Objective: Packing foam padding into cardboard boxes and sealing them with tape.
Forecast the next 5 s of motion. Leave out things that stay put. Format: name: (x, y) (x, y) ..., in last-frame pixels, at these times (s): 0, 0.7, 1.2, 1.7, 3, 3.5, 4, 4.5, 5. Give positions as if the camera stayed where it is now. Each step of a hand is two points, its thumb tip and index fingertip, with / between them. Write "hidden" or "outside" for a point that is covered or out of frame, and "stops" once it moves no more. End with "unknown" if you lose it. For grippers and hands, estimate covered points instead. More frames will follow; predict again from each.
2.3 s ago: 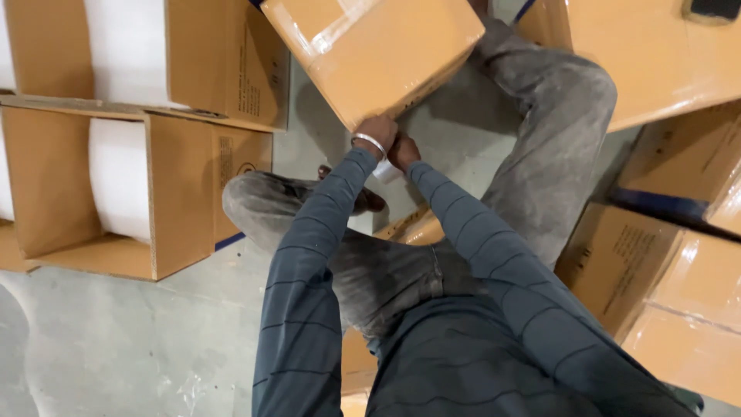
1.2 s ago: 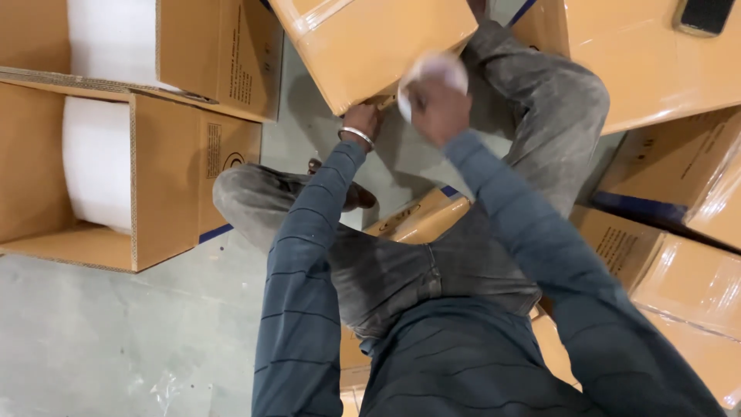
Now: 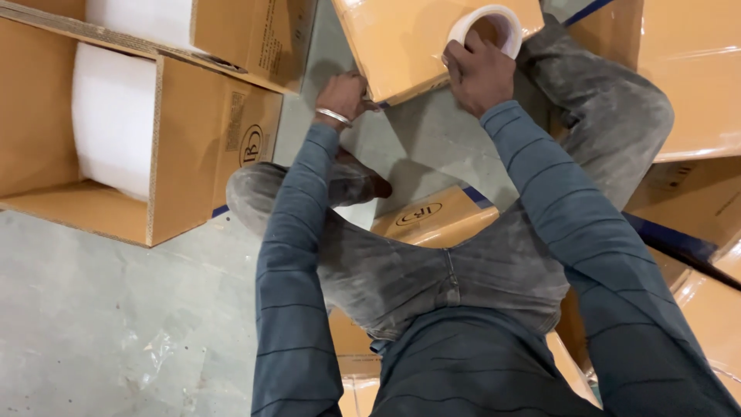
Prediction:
closed taped cardboard box: (428, 41) (431, 28) (415, 24) (396, 7) outside (370, 16) (373, 16) (373, 21) (378, 23)
roll of clear packing tape: (484, 37) (488, 46) (498, 58) (504, 69) (511, 26) (479, 77) (476, 77) stops
left hand: (377, 108)/(365, 92) (400, 101)/(356, 27) (434, 115)/(395, 70) (401, 111)/(366, 59) outside outside outside outside outside
right hand: (446, 59)/(449, 57) (453, 68)/(453, 67) (471, 91)/(468, 82) (523, 45)/(513, 45) (490, 45)/(553, 14) (496, 80)/(505, 58) (490, 80)/(498, 56) stops

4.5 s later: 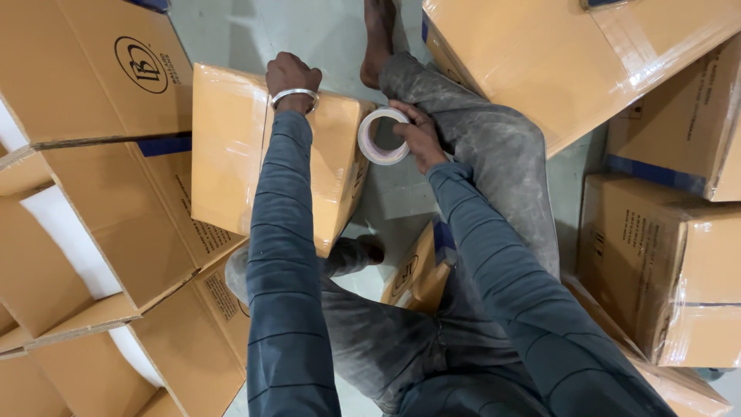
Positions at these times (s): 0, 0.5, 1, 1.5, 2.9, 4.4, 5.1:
closed taped cardboard box: (280, 156) (283, 158) (285, 161) (279, 164) (246, 174) (250, 172) (273, 167)
roll of clear packing tape: (386, 136) (384, 139) (386, 141) (383, 143) (276, 78) (368, 174) (371, 193)
left hand: (310, 70)/(301, 68) (306, 79)/(301, 82) (379, 93)/(360, 95) (263, 80)/(236, 79) (319, 154)/(289, 131) (310, 154)/(285, 131) (256, 67)/(240, 78)
right hand: (396, 129)/(391, 104) (395, 133)/(390, 109) (396, 132)/(392, 110) (390, 137)/(388, 114) (281, 77)/(280, 49) (372, 167)/(363, 153) (378, 181)/(365, 160)

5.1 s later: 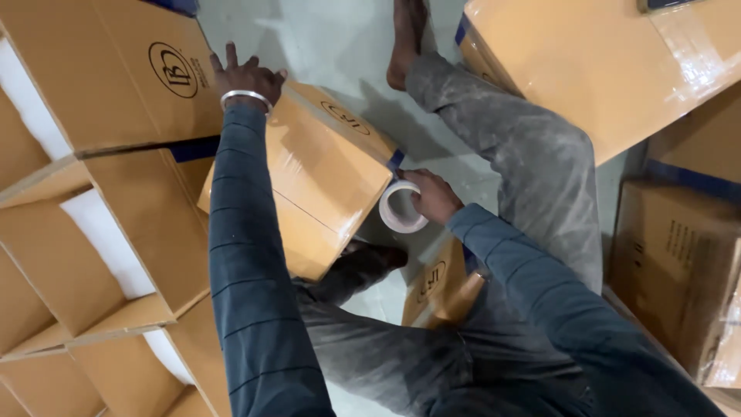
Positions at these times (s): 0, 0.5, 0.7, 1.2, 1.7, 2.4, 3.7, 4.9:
closed taped cardboard box: (301, 174) (281, 180) (286, 172) (276, 171) (260, 187) (266, 184) (271, 186) (284, 160)
roll of clear packing tape: (404, 206) (396, 208) (398, 198) (374, 87) (296, 74) (387, 162) (378, 212) (391, 196)
left hand: (289, 70)/(270, 80) (371, 175)/(334, 145) (267, 179)/(217, 163) (287, 217)/(234, 218) (343, 171)/(315, 147) (323, 159)/(299, 137) (352, 173)/(334, 145) (261, 163)/(218, 162)
right hand: (413, 194)/(400, 171) (406, 196)/(396, 176) (404, 196)/(406, 166) (381, 77)/(396, 55) (305, 76)/(302, 44) (398, 156)/(394, 140) (383, 203)/(377, 182) (393, 188)/(391, 166)

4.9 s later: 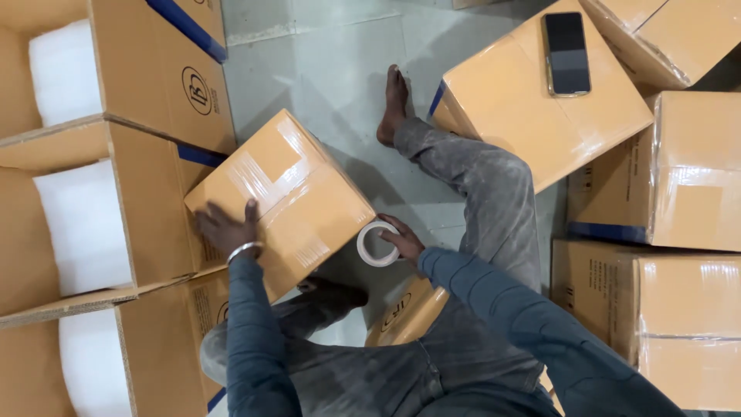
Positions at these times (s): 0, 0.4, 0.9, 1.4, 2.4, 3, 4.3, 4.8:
closed taped cardboard box: (281, 203) (271, 200) (275, 211) (277, 207) (285, 208) (291, 211) (251, 191) (249, 186)
roll of clear packing tape: (379, 243) (375, 203) (297, 124) (344, 161) (373, 247) (378, 249) (315, 122) (275, 116)
left hand: (261, 203)/(216, 199) (244, 220)/(202, 231) (330, 232)/(304, 226) (326, 191)/(307, 172) (326, 186)/(306, 169) (286, 126)/(279, 127) (304, 252)/(255, 254) (301, 170)/(280, 150)
right hand: (381, 234)/(379, 216) (388, 184)/(391, 173) (302, 123)/(302, 98) (352, 155)/(348, 134) (385, 240)/(374, 218) (389, 247)/(379, 218) (326, 115)/(322, 104) (282, 121)/(287, 98)

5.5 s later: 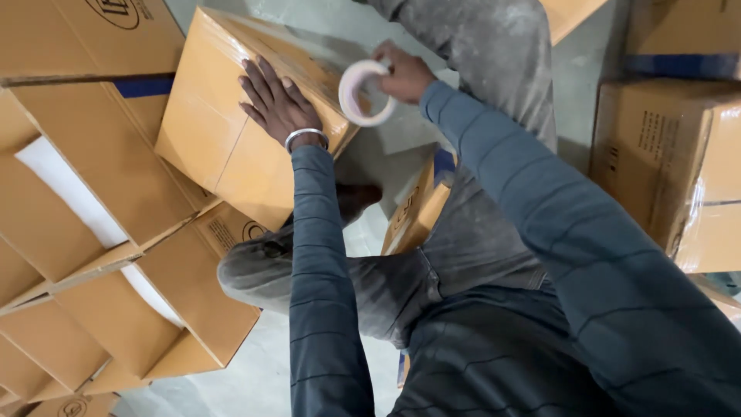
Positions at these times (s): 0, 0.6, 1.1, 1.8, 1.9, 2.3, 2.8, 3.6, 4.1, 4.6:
closed taped cardboard box: (255, 116) (271, 112) (285, 98) (285, 78) (283, 65) (274, 70) (295, 65) (344, 43) (333, 50) (292, 64)
roll of clear packing tape: (368, 93) (373, 141) (366, 160) (374, 166) (374, 165) (366, 150) (369, 138) (374, 149) (377, 144) (401, 175)
left hand: (284, 77)/(258, 55) (288, 77)/(262, 56) (338, 96)/(314, 69) (285, 49)/(267, 34) (295, 61)/(273, 36) (296, 50)/(279, 26) (368, 87)/(359, 89) (404, 79)/(398, 74) (397, 76)/(390, 75) (373, 95)/(372, 84)
right hand: (378, 82)/(376, 57) (383, 130)/(368, 106) (370, 151)/(360, 125) (377, 161)/(367, 129) (376, 155)/(365, 126) (372, 142)/(361, 111) (379, 111)/(368, 109) (369, 125)/(363, 123) (375, 114)/(367, 116) (384, 166)/(383, 165)

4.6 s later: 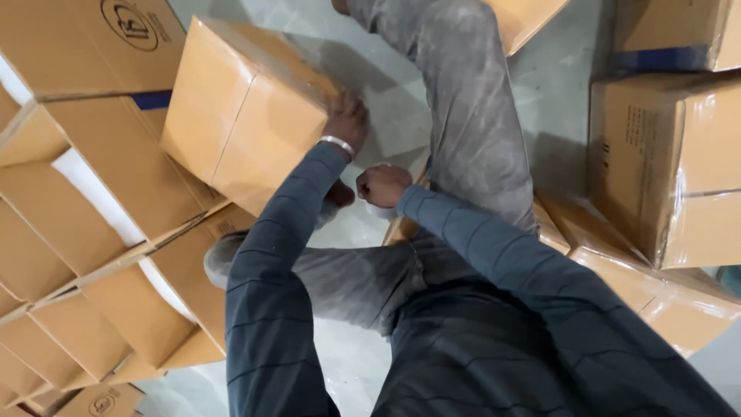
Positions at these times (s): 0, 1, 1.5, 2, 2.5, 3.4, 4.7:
closed taped cardboard box: (255, 114) (173, 149) outside outside hidden hidden hidden
roll of clear packing tape: (380, 204) (276, 78) (275, 88) (267, 63) (260, 69) (225, 160) (244, 204)
open cardboard box with white foam: (171, 295) (171, 295) (171, 295) (171, 295) (172, 341) (225, 301) (254, 317)
left hand: (354, 129)/(354, 119) (250, 186)/(242, 200) (271, 16)/(249, 27) (325, 117)/(321, 109) (205, 285)/(188, 290) (250, 306)/(250, 313) (320, 287)/(334, 275)
right hand: (362, 196)/(362, 195) (264, 63)/(273, 66) (267, 82)/(275, 81) (259, 62)/(265, 53) (249, 62)/(244, 53) (215, 156)/(215, 148) (239, 205)/(235, 202)

